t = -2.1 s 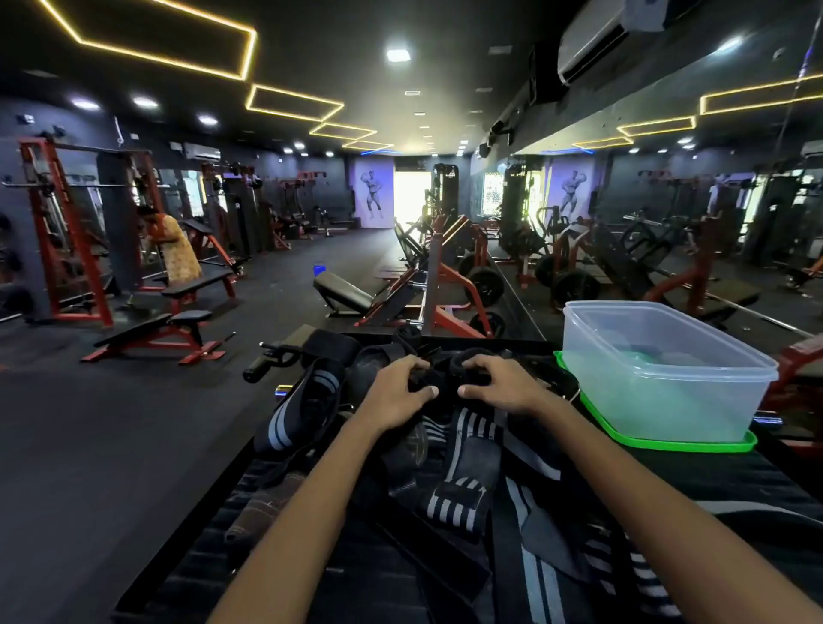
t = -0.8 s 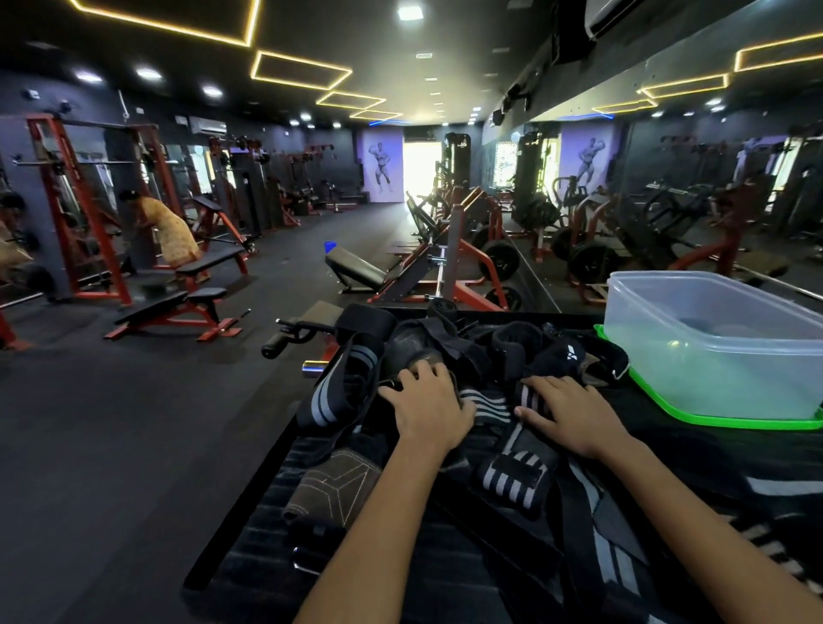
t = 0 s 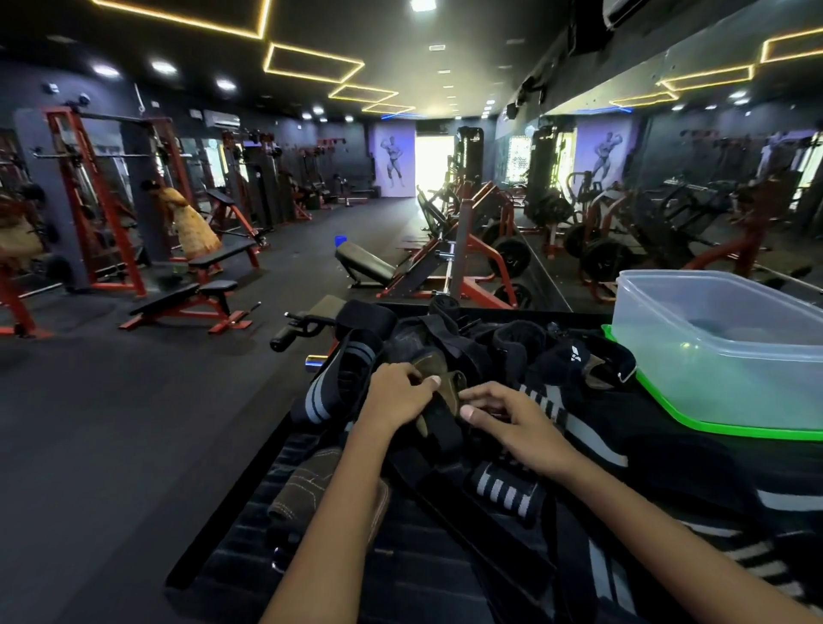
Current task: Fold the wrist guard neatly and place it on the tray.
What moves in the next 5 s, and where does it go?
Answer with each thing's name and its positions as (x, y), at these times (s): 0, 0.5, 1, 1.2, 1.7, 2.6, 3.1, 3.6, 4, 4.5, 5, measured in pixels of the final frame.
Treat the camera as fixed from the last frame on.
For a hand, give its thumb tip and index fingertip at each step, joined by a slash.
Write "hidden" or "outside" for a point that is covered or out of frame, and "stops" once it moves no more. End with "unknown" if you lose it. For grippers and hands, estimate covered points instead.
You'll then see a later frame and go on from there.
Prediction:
brown padded wrist guard with black strap: (436, 396) (477, 400) (514, 350) (540, 360) (548, 326) (500, 338) (485, 354) (485, 359) (473, 358) (443, 364) (466, 375)
black wrist wrap with four grey stripes: (507, 486) (507, 486) (507, 486) (507, 486) (547, 440) (525, 474) stops
left hand: (436, 374)/(424, 382) (461, 373)/(454, 383) (487, 352)/(484, 349) (525, 374)/(509, 362) (531, 417)/(516, 368) (526, 361)/(497, 335) (476, 346)/(504, 358) (474, 334)/(502, 357) (463, 342)/(486, 363) (430, 362)/(433, 349) (449, 390)/(453, 341)
right hand: (463, 408)/(456, 397) (488, 386)/(485, 394) (541, 339)/(537, 338) (561, 339)/(570, 347) (586, 312)/(586, 315) (529, 358)/(499, 326) (521, 361)/(512, 332) (510, 381)/(483, 372) (505, 401)/(473, 383) (517, 394)/(512, 387) (578, 336)/(576, 316)

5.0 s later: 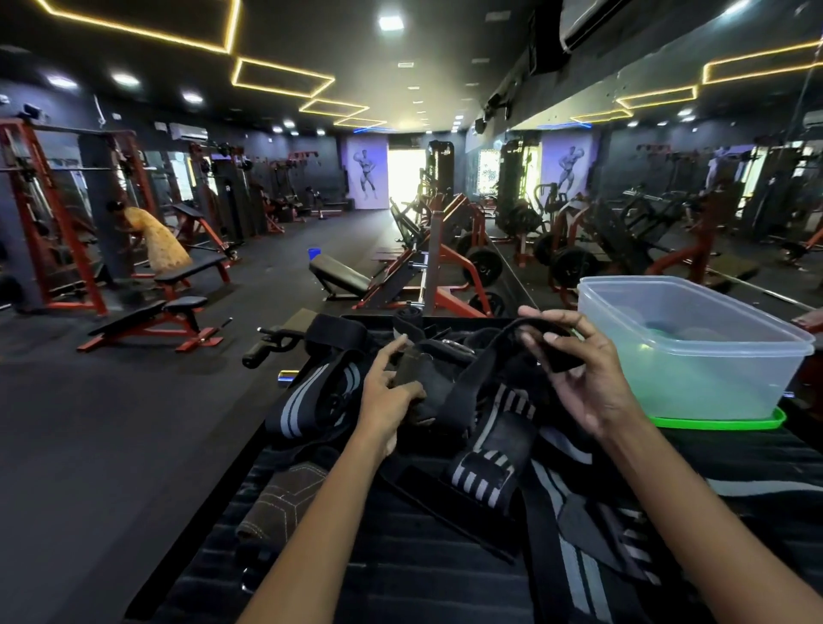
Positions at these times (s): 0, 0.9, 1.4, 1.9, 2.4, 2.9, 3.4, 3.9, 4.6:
brown padded wrist guard with black strap: (435, 383) (447, 417) (443, 418) (455, 419) (457, 421) (450, 424) (454, 426) (443, 427) (430, 403)
left hand: (420, 399)/(422, 350) (446, 380)/(448, 380) (437, 380)/(441, 374) (453, 379)/(462, 364) (459, 385)/(467, 373) (437, 391)/(442, 388) (441, 397)/(458, 385) (431, 404)/(454, 389) (411, 375)/(423, 355)
right hand: (538, 341)/(535, 322) (463, 395)/(482, 411) (458, 412)/(471, 420) (465, 392)/(475, 376) (482, 366)/(478, 367) (561, 301)/(534, 312) (473, 372)/(482, 399) (470, 371)/(477, 390) (448, 403)/(454, 411)

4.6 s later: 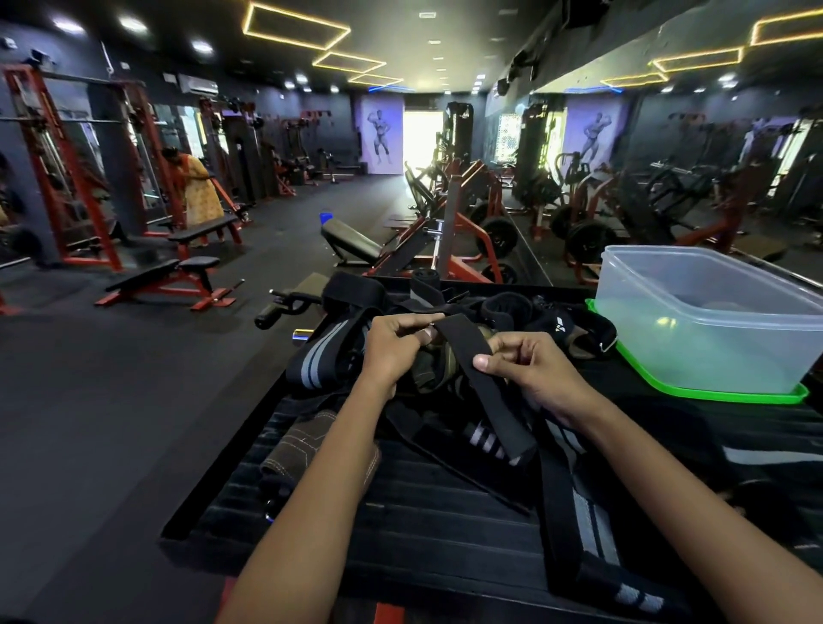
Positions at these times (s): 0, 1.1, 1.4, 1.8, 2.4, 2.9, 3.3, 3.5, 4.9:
brown padded wrist guard with black strap: (450, 360) (472, 318) (457, 306) (439, 304) (435, 311) (459, 321) (466, 322) (477, 319) (666, 357)
black wrist wrap with four grey stripes: (494, 437) (494, 437) (494, 437) (499, 389) (477, 430) stops
wide black wrap with one grey stripe: (765, 457) (765, 457) (765, 457) (765, 457) (765, 457) (765, 457) (765, 457) (765, 457) (743, 455)
left hand: (431, 333)/(444, 314) (481, 337)/(468, 314) (465, 317)/(436, 306) (449, 313)/(438, 297) (441, 305)/(433, 293) (469, 322)/(464, 313) (480, 324)/(474, 324) (479, 330)/(478, 319) (662, 360)/(662, 340)
right hand: (470, 360)/(476, 367) (517, 316)/(508, 317) (529, 323)/(509, 322) (476, 353)/(488, 358) (479, 341)/(503, 326) (486, 350)/(485, 337) (477, 363)/(475, 345) (493, 330)/(502, 306) (749, 447)/(775, 430)

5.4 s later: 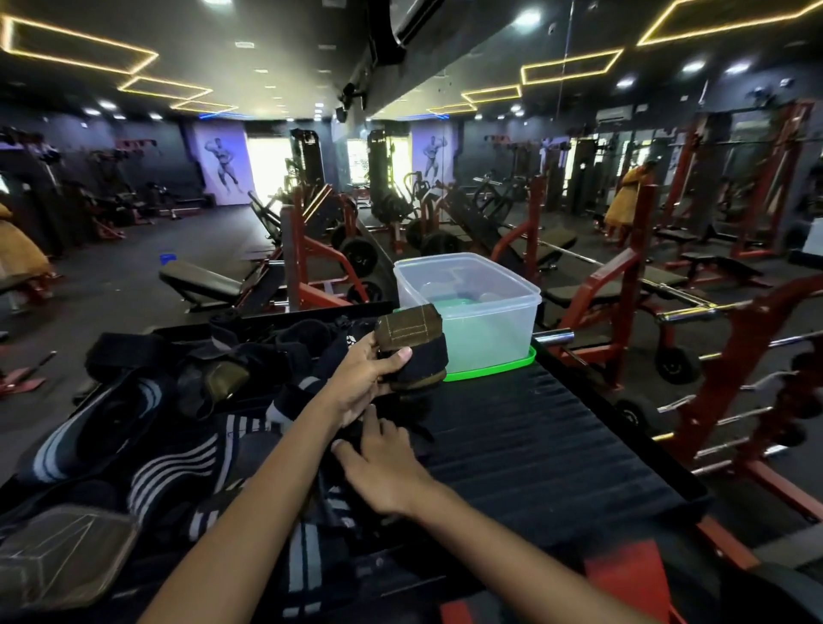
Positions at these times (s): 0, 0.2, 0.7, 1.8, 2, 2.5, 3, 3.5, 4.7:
brown padded wrist guard with black strap: (413, 346) (419, 349) (514, 348) (553, 344) (554, 345) (549, 347) (546, 358) (550, 361) (439, 362)
brown padded wrist guard with black strap: (212, 385) (212, 385) (212, 385) (212, 385) (212, 385) (212, 385) (212, 385) (212, 385) (234, 375)
wide black wrap with one grey stripe: (309, 405) (335, 424) stops
left hand: (409, 351)/(411, 331) (414, 356)/(418, 336) (501, 370)/(497, 349) (528, 362)/(508, 359) (521, 365)/(513, 367) (513, 365)/(501, 360) (514, 372)/(518, 389) (509, 371)/(503, 360) (216, 385)/(210, 359)
right hand: (339, 441)/(369, 407) (383, 427)/(389, 435) (486, 386)/(509, 344) (541, 354)/(556, 332) (528, 368)/(552, 332) (539, 395)/(532, 337) (550, 385)/(527, 354) (540, 395)/(531, 343) (250, 399)/(254, 374)

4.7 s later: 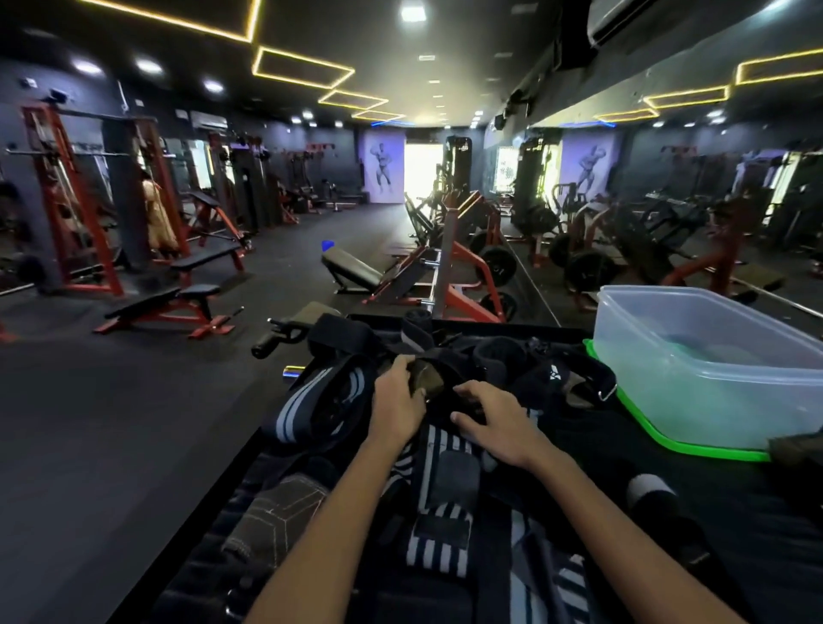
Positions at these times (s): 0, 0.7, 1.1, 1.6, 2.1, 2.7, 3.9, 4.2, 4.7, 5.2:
brown padded wrist guard with black strap: (427, 380) (510, 388) (506, 387) (510, 390) (515, 396) (515, 404) (499, 407) (505, 400) (503, 396) (514, 403)
left hand: (417, 388)/(413, 360) (471, 357)/(483, 352) (517, 421)/(482, 350) (504, 409)/(487, 369) (503, 398)/(478, 351) (516, 406)/(487, 357) (501, 393)/(459, 326) (506, 395)/(499, 356) (518, 423)/(496, 379) (508, 432)/(491, 396)
right hand: (451, 413)/(452, 386) (534, 373)/(540, 354) (538, 375)/(552, 358) (576, 349)/(588, 339) (546, 360)/(557, 332) (539, 375)/(553, 357) (505, 380)/(501, 378) (494, 402)/(513, 388) (510, 370)/(525, 398) (600, 329)/(588, 350)

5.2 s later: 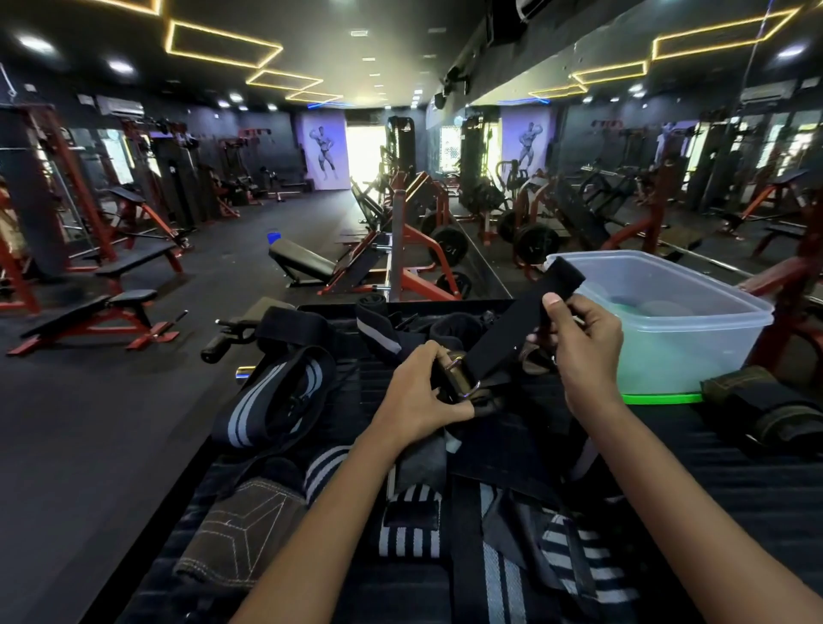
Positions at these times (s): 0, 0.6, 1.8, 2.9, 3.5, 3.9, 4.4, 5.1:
brown padded wrist guard with black strap: (473, 376) (458, 350) (477, 337) (433, 325) (463, 327) (460, 328) (646, 381) (722, 420)
left hand: (470, 406)/(450, 372) (458, 386)/(444, 329) (471, 339)/(450, 317) (417, 318)/(429, 310) (464, 381)/(473, 311) (460, 380)/(465, 314) (667, 432)/(654, 353) (747, 453)/(707, 392)
right hand: (548, 295)/(538, 316) (557, 306)/(549, 319) (508, 319)/(506, 316) (459, 335)/(456, 354) (469, 344)/(500, 353) (481, 341)/(498, 321) (689, 384)/(687, 379) outside

